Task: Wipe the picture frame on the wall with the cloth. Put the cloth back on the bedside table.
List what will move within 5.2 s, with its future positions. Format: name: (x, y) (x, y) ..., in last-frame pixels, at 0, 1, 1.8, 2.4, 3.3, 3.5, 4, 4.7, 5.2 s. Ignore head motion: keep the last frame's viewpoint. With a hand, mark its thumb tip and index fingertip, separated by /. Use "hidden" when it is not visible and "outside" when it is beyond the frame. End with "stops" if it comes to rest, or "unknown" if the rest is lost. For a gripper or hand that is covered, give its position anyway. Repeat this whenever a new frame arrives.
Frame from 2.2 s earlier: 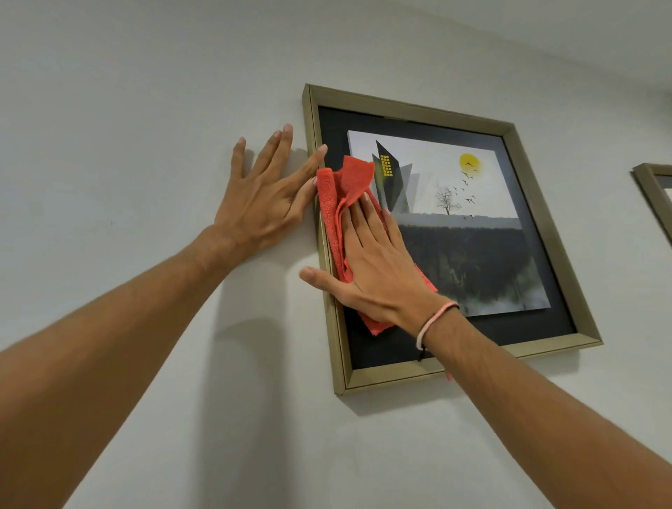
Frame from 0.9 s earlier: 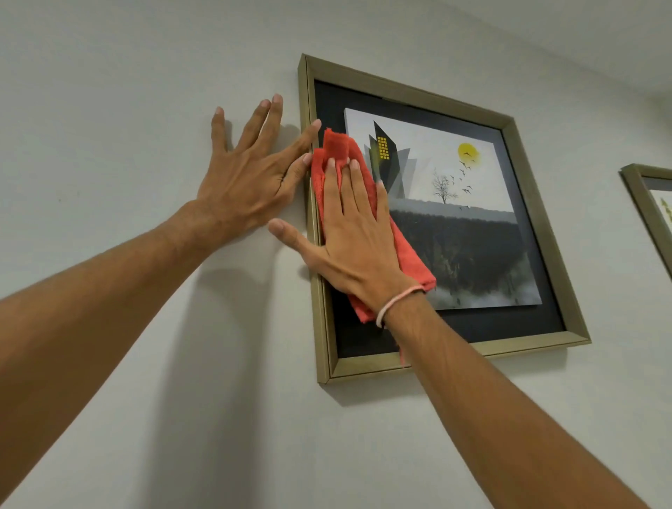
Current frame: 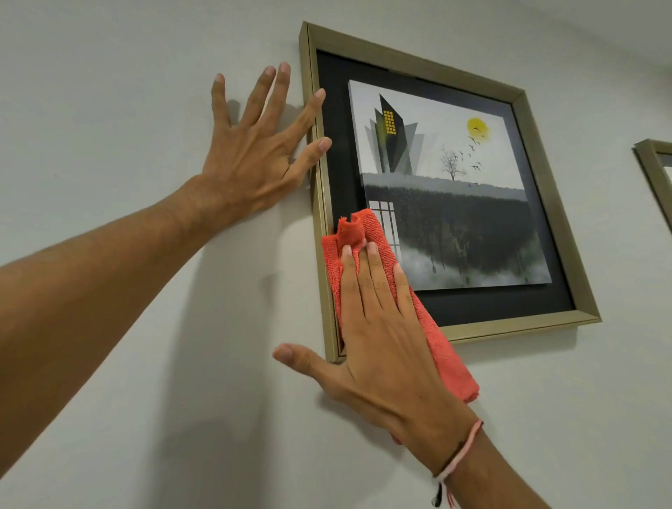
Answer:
red cloth: (386, 320) (382, 274) (365, 170) (387, 248) (422, 324) (460, 310) (465, 339) hidden hidden
left hand: (323, 142)/(316, 81) (315, 139)/(312, 85) (309, 138)/(311, 81) (319, 138)/(311, 80) (327, 152)/(311, 85) (327, 150)/(311, 85) (307, 179)/(283, 116) unknown
right hand: (281, 352)/(353, 241) (284, 343)/(351, 232) (274, 184)/(338, 125) (289, 315)/(358, 213) (387, 413)/(399, 321) (439, 368)/(432, 329) (436, 318)/(464, 279) outside unknown

